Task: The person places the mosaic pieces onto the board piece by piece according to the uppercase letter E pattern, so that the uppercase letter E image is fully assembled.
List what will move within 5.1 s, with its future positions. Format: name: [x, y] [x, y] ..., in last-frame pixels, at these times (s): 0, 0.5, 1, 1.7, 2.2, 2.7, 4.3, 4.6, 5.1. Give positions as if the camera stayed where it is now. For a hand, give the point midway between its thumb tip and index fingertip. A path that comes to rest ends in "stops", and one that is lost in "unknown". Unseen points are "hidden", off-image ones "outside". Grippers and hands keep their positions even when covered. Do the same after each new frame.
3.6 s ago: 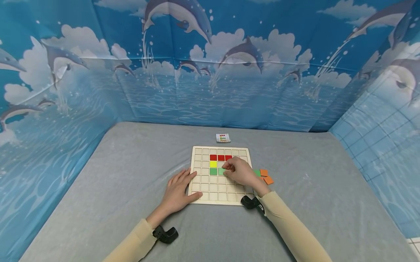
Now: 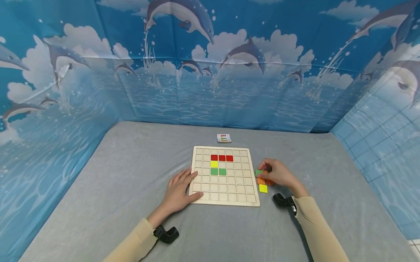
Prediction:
green square tile: [259, 172] [256, 168] [239, 169] [231, 172] stops
right hand: [264, 174] [261, 167] [247, 169] [238, 171] [238, 171] [237, 172] [266, 191] [268, 191] [270, 193]

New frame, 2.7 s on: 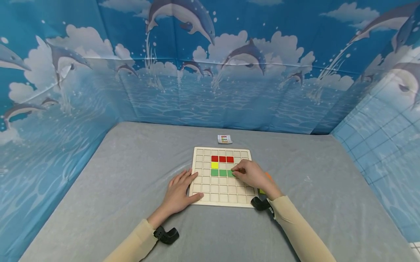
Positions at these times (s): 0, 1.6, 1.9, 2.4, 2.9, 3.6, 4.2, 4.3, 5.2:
yellow square tile: [262, 191] [264, 190] [265, 191] [266, 193] [265, 188] [231, 183] [215, 181] stops
right hand: [238, 173] [266, 192] [269, 193] [271, 195] [267, 190] [238, 184] [223, 181] stops

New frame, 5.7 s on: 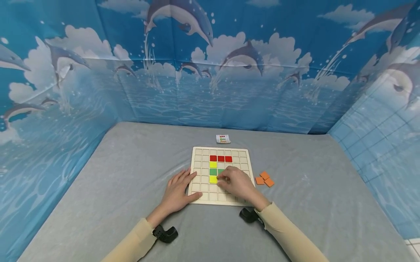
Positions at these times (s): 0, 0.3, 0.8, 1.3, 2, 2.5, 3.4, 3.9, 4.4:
orange square tile: [259, 180] [259, 180] [259, 180] [260, 181] [261, 183] [260, 181] [217, 189] stops
right hand: [224, 181] [229, 184] [234, 188] [252, 179] [267, 184] [265, 183] [224, 189] [221, 188] [221, 188]

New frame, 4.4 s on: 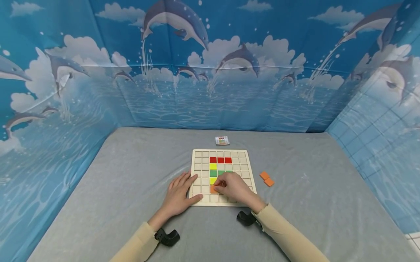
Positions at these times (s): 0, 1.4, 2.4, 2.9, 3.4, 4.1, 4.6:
orange square tile: [264, 175] [264, 175] [265, 175] [261, 174] [230, 185] [223, 190] [223, 190]
right hand: [221, 189] [267, 172] [270, 175] [263, 175] [237, 185] [229, 189] [230, 190]

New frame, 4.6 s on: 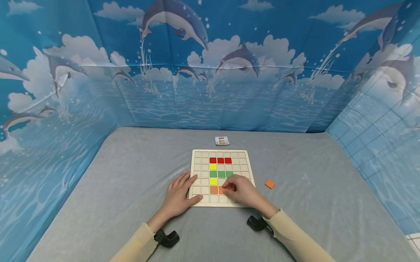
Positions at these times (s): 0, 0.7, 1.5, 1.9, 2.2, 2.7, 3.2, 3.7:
orange square tile: [270, 184] [270, 184] [270, 183] [270, 185] [268, 182] [255, 180] [234, 188] [232, 190]
right hand: [230, 191] [260, 180] [274, 184] [274, 185] [271, 183] [259, 182] [241, 188] [238, 189]

